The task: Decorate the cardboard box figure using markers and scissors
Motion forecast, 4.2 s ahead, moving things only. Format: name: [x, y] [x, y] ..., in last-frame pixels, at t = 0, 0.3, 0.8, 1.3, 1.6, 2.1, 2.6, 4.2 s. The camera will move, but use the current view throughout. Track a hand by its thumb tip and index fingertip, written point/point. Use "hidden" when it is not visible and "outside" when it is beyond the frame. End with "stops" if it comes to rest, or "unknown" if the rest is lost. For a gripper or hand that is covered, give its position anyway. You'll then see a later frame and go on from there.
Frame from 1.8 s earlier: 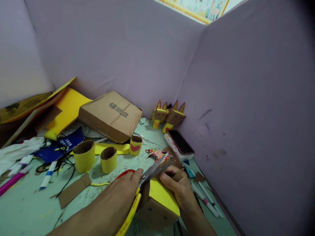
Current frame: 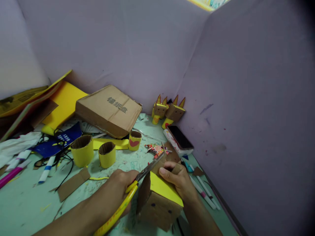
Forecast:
red and yellow handled scissors: [136, 180] [127, 165] [131, 167] [119, 159] [112, 158] [115, 173] [117, 185] [125, 189]
yellow-topped cardboard box head with ears: [160, 200] [160, 202] [157, 207] [154, 185] [159, 157] [184, 146] [176, 152] [178, 155]
left hand: [134, 197]/[139, 198] [136, 167]/[136, 168] [141, 172]/[138, 166] [137, 166]/[130, 151] [131, 155]/[122, 141] unknown

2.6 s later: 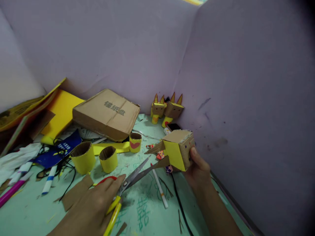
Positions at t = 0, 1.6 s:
red and yellow handled scissors: [121, 189] [129, 193]
left hand: [114, 199]/[127, 179] [114, 206]/[133, 179]
right hand: [189, 146]/[178, 136] [192, 151]/[183, 140]

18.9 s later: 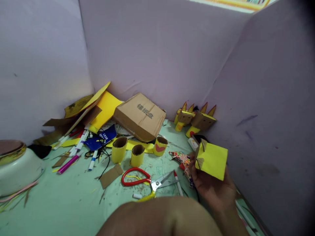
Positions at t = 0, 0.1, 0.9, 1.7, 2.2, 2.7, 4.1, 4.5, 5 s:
red and yellow handled scissors: [151, 186] [151, 186] [151, 186] [150, 183] [148, 183] hidden [157, 178] stops
yellow-topped cardboard box head with ears: [212, 160] [212, 160] [219, 160] [215, 159] [217, 158] [210, 166] [227, 167] [227, 169] [219, 171]
crumpled white tissue: hidden hidden [52, 108] [65, 143] stops
right hand: [221, 160]/[207, 151] [221, 159]/[206, 151] [232, 162]/[213, 152] [231, 162]/[217, 153] [237, 161]/[223, 153] [227, 160]/[211, 154] [240, 170]/[232, 157] [242, 172]/[235, 157] [229, 175]/[220, 159]

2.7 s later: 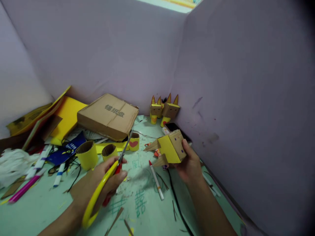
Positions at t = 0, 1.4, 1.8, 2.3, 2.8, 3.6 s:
yellow-topped cardboard box head with ears: [172, 147] [182, 145] [182, 146] [174, 149] stops
right hand: [182, 139]/[172, 137] [189, 144]/[185, 135] [190, 145]/[186, 135] [180, 150]/[176, 139] unknown

